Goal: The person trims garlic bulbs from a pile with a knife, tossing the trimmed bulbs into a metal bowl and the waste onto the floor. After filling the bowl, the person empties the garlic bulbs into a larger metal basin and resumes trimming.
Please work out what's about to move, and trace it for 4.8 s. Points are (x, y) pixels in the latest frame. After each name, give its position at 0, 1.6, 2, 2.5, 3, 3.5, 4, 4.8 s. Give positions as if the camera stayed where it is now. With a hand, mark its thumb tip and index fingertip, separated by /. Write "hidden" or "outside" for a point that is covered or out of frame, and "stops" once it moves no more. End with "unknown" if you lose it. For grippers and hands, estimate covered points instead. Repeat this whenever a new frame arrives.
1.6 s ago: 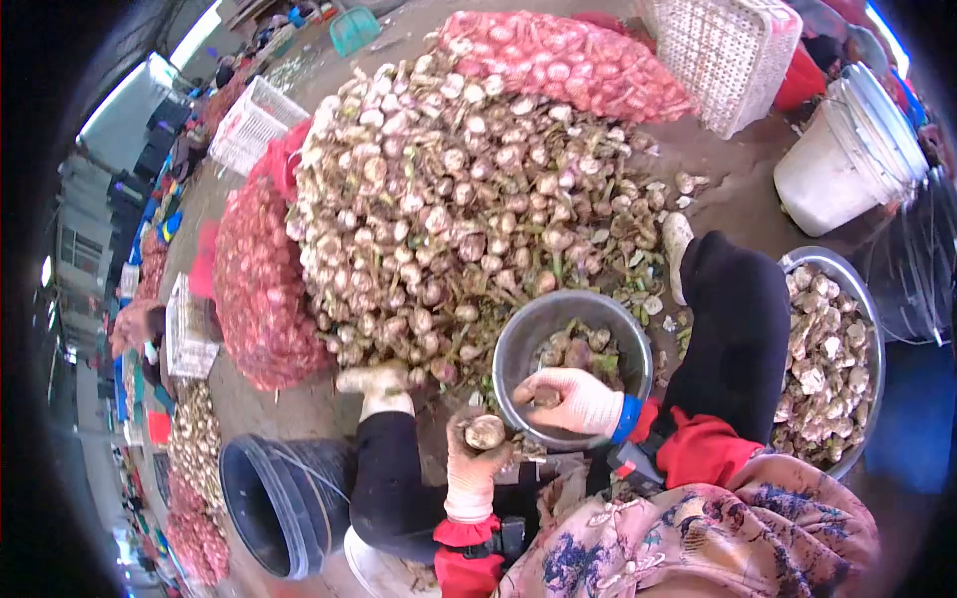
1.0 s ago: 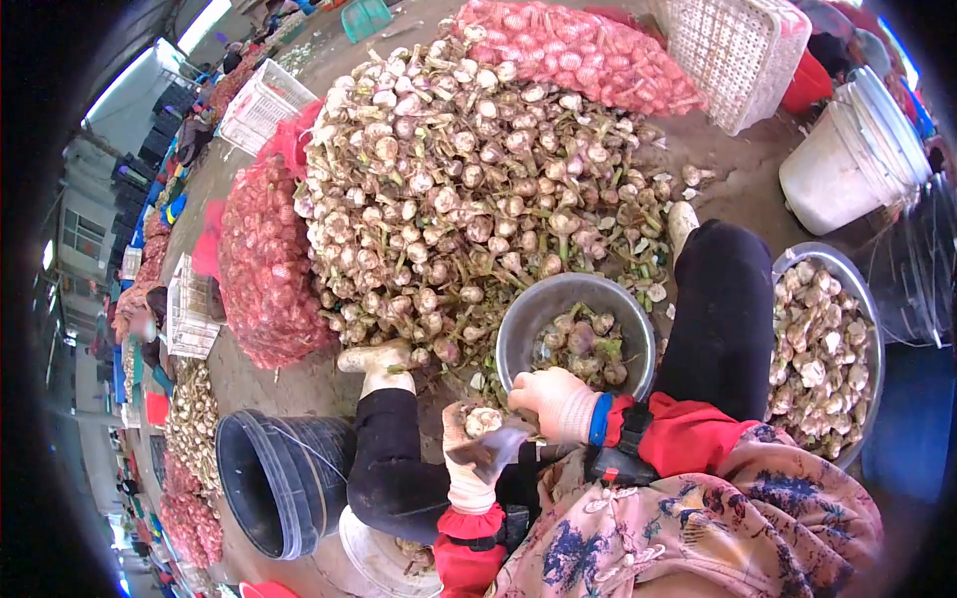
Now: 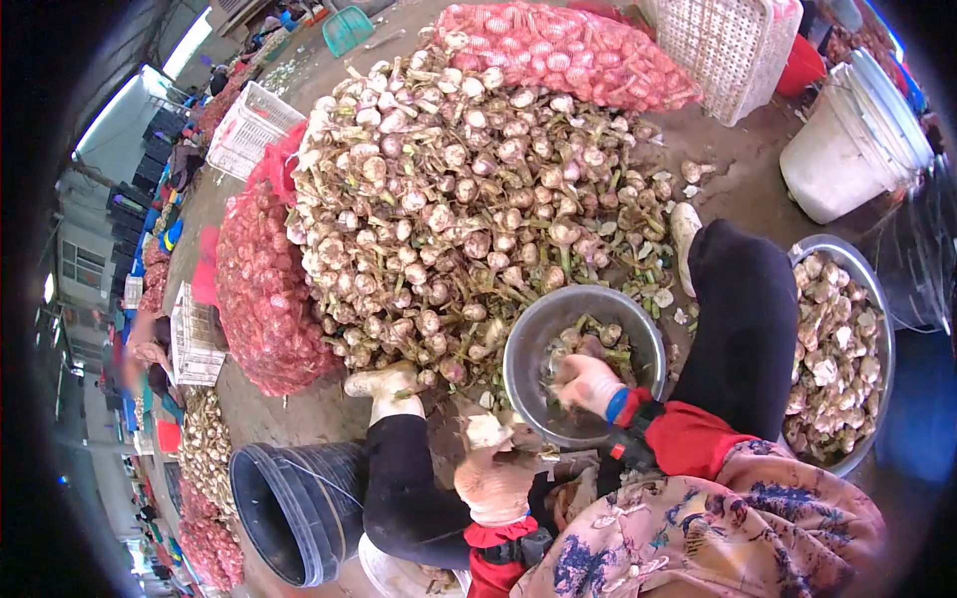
knife with wide blade: (559, 371) (520, 417) (514, 413) (557, 348) (601, 302) (533, 364) (515, 458) (509, 422)
garlic bulb: (484, 434) (502, 458) (446, 441) (535, 393) (540, 382) stops
garlic bulb: hidden hidden hidden hidden hidden (476, 393) (488, 444) (447, 431)
left hand: (507, 438)/(491, 411) (535, 458)/(500, 444) (455, 453)/(440, 429) (531, 389)/(522, 376) (483, 304)/(470, 308) (481, 374)/(466, 355) (483, 456)/(475, 430) (460, 442)/(455, 425)
right hand: (553, 384)/(552, 376) (545, 415)/(538, 406) (531, 428)/(524, 415) (553, 366)/(552, 352) (568, 335)/(573, 325) (535, 388)/(529, 375) (544, 442)/(532, 430) (529, 422)/(522, 411)

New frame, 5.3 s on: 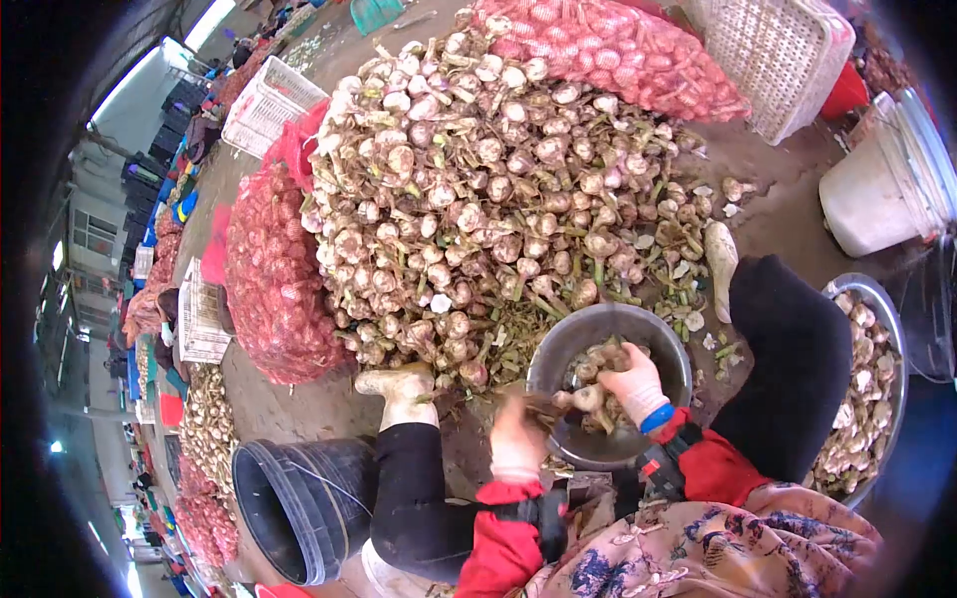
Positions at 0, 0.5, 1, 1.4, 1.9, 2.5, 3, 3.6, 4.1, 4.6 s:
knife with wide blade: (616, 359) (610, 336) (653, 349) (810, 320) (677, 341) (554, 479) (588, 400) (604, 369) (650, 321) (566, 402)
garlic bulb with green stem: hidden hidden (507, 408) (615, 340) (573, 360) (523, 448) (483, 450) (526, 417) (600, 408) (661, 398)
garlic bulb: hidden hidden hidden hidden hidden hidden hidden hidden (527, 262) (530, 383)
left hand: (528, 403)/(535, 395) (487, 354)/(478, 365) (522, 410)/(526, 402) (633, 346)/(601, 343) (609, 384)/(586, 338) (502, 452)/(533, 443) (502, 480)/(477, 460) (553, 429)/(552, 414) (542, 277)/(523, 261) (546, 399)/(531, 364)
right hand: (597, 373)/(606, 352) (588, 375)/(591, 360) (606, 395)/(603, 378) (775, 321)/(766, 301) (652, 372)/(654, 354) (591, 462)/(577, 449) (584, 415)/(585, 398) (601, 387)/(606, 364) (612, 359)/(616, 339) (588, 407)/(584, 394)

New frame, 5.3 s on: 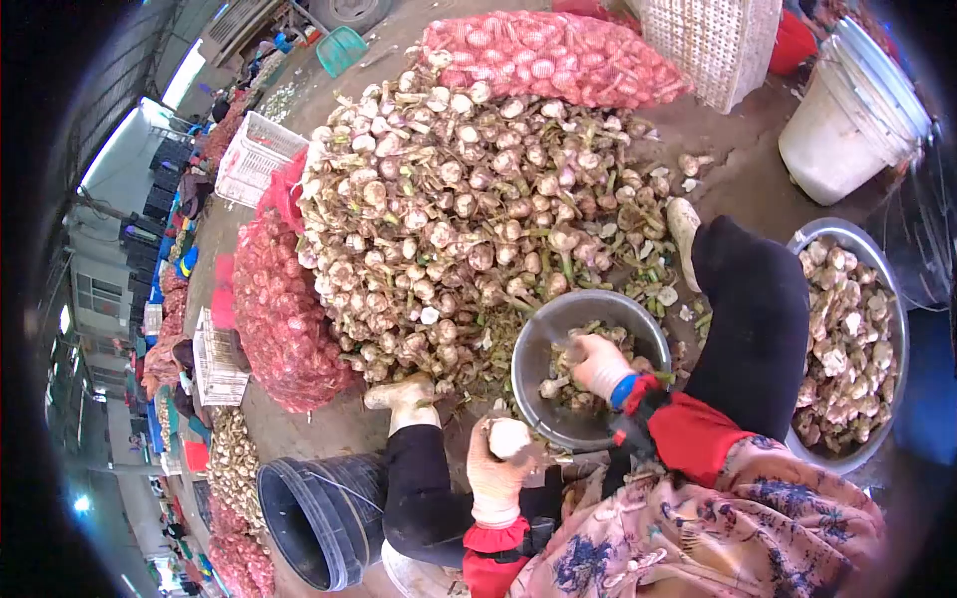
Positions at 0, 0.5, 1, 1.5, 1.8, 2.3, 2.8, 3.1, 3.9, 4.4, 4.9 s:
knife with wide blade: (565, 347) (560, 382) (585, 317) (568, 336) (523, 417) (538, 433) (538, 400) (570, 379) (586, 304) (560, 333) (514, 451)
garlic bulb: (508, 438) (496, 415) hidden hidden hidden hidden hidden hidden hidden hidden hidden
garlic bulb: hidden hidden (490, 284) (476, 309) (500, 399) (514, 428) (457, 412) (478, 407) hidden hidden hidden
garlic bulb: hidden hidden hidden hidden hidden hidden hidden hidden hidden (429, 317) (493, 435)
left hand: (538, 448)/(503, 423) (487, 432)/(487, 402) (512, 302)/(501, 294) (494, 328)/(485, 306) (489, 393)/(498, 384) (553, 439)/(508, 416) (451, 421)/(475, 409) (456, 426)/(491, 403) (525, 288)/(526, 282) (442, 329)/(417, 310) (476, 432)/(492, 425)
right hand: (577, 364)/(577, 353) (569, 394)/(562, 381) (563, 349)/(565, 338) (558, 362)/(557, 351) (554, 407)/(545, 396) (564, 415)/(552, 407) (550, 403)/(549, 393) (572, 390)/(566, 379) (562, 338)/(562, 329) (546, 375)/(546, 361) (544, 437)/(531, 427)

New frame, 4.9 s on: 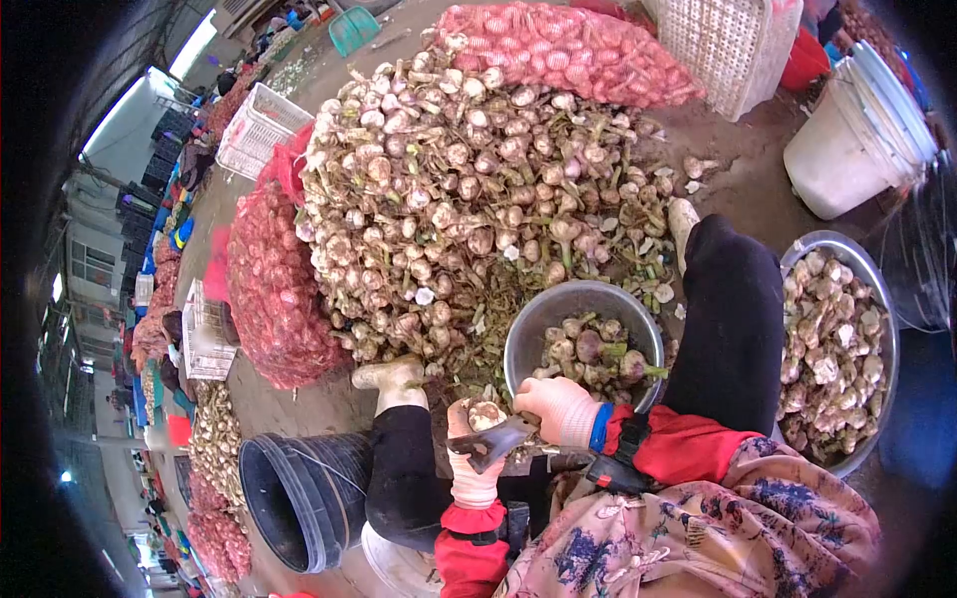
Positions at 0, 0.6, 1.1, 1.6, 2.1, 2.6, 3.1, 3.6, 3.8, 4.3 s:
knife with wide blade: (505, 435) (537, 379) (571, 336) (587, 297) (523, 362) (552, 367) (522, 389) (575, 318) (559, 331) (541, 346)
garlic bulb: (486, 417) (454, 405) (532, 379) hidden hidden hidden hidden hidden hidden hidden
garlic bulb: hidden hidden hidden (443, 212) (489, 344) (509, 410) (457, 384) hidden hidden hidden
left hand: (469, 413)/(484, 407) (479, 406)/(448, 385) (537, 386)/(533, 363) (462, 206)/(424, 226) (512, 364)/(483, 327) (545, 417)/(500, 384) (459, 400)/(468, 376) (474, 342)/(480, 346) (438, 303)/(450, 308) (459, 322)/(438, 306)
right hand: (537, 422)/(524, 411) (546, 383)/(542, 371) (565, 353)/(564, 339) (563, 332)/(565, 323) (546, 364)/(544, 354) (571, 390)/(567, 381) (540, 391)/(533, 374) (560, 351)/(564, 337) (543, 349)/(547, 341) (533, 364)/(532, 347)

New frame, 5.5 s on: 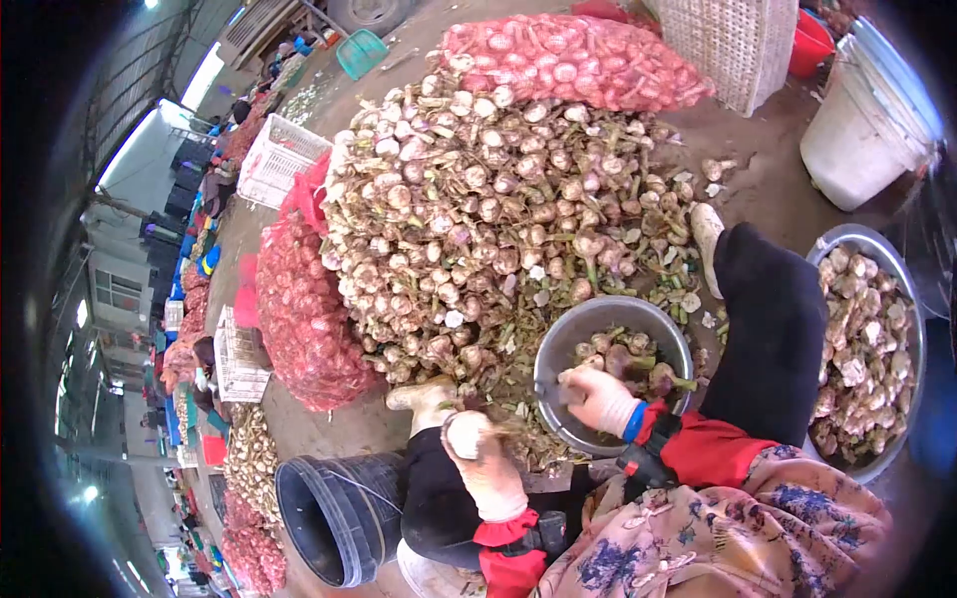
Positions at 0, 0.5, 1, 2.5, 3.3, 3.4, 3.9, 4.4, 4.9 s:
knife with wide blade: (559, 393) (600, 374) (607, 334) (583, 356) (596, 355) (613, 342) (598, 340) (542, 408) (553, 439)
garlic bulb with green stem: (470, 434) (511, 418) hidden hidden hidden hidden hidden hidden hidden
garlic bulb: hidden hidden hidden (521, 452) (561, 398) (573, 380) hidden hidden hidden
garlic bulb: hidden hidden hidden hidden hidden hidden (487, 352) (513, 394) (531, 427)
left hand: (488, 429)/(459, 419) (523, 420)/(523, 414) (473, 336)/(487, 347) (553, 459)/(512, 430) (556, 411)/(555, 394) (529, 388)/(529, 379) (494, 361)/(476, 354) (518, 398)/(511, 385) (540, 428)/(522, 417)
right hand: (570, 399)/(566, 390) (600, 392)/(594, 373) (589, 366)/(593, 352) (604, 381)/(597, 370) (595, 373)/(596, 355) (597, 360)/(602, 342) (582, 368)/(586, 355) (569, 403)/(561, 394) (581, 423)/(571, 414)

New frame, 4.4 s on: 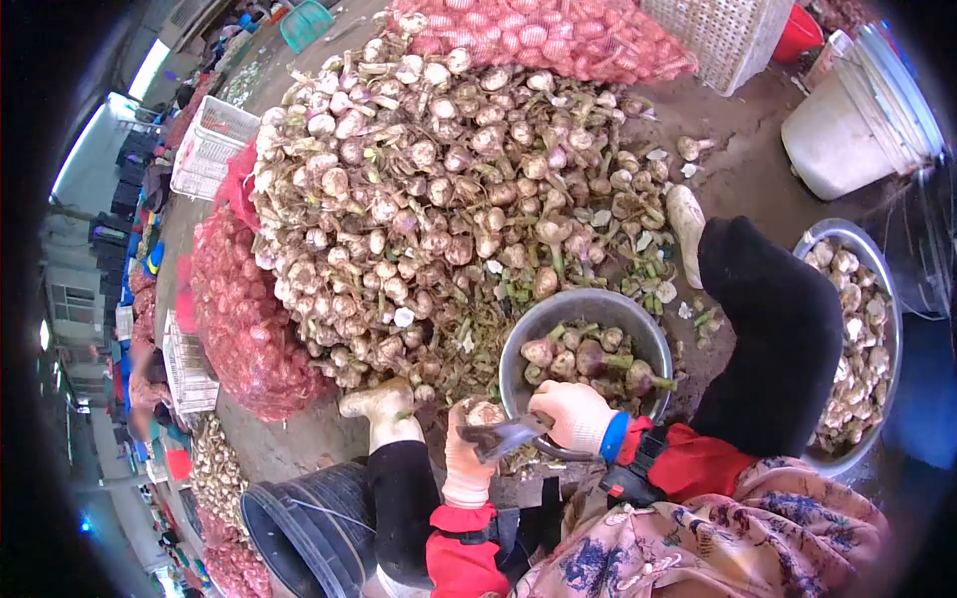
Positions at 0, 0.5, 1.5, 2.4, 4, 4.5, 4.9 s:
knife with wide blade: (517, 431) (531, 460) (551, 407) (565, 354) (553, 392) (560, 382) (516, 467)
garlic bulb: (483, 417) (509, 457) (468, 451) hidden hidden hidden hidden
large garlic bulb: hidden hidden hidden (396, 345) (470, 494) (480, 502) (461, 478)
left hand: (490, 422)/(480, 405) (520, 458)/(496, 444) (504, 461)/(491, 438) (412, 350)/(419, 346) (521, 495)/(494, 475) (459, 507)/(462, 466) (446, 499)/(451, 460)
right hand: (548, 423)/(538, 412) (561, 441)/(549, 431) (559, 420)/(552, 404) (551, 383)/(553, 371) (565, 412)/(551, 390) (548, 454)/(540, 443) (533, 461)/(520, 453)

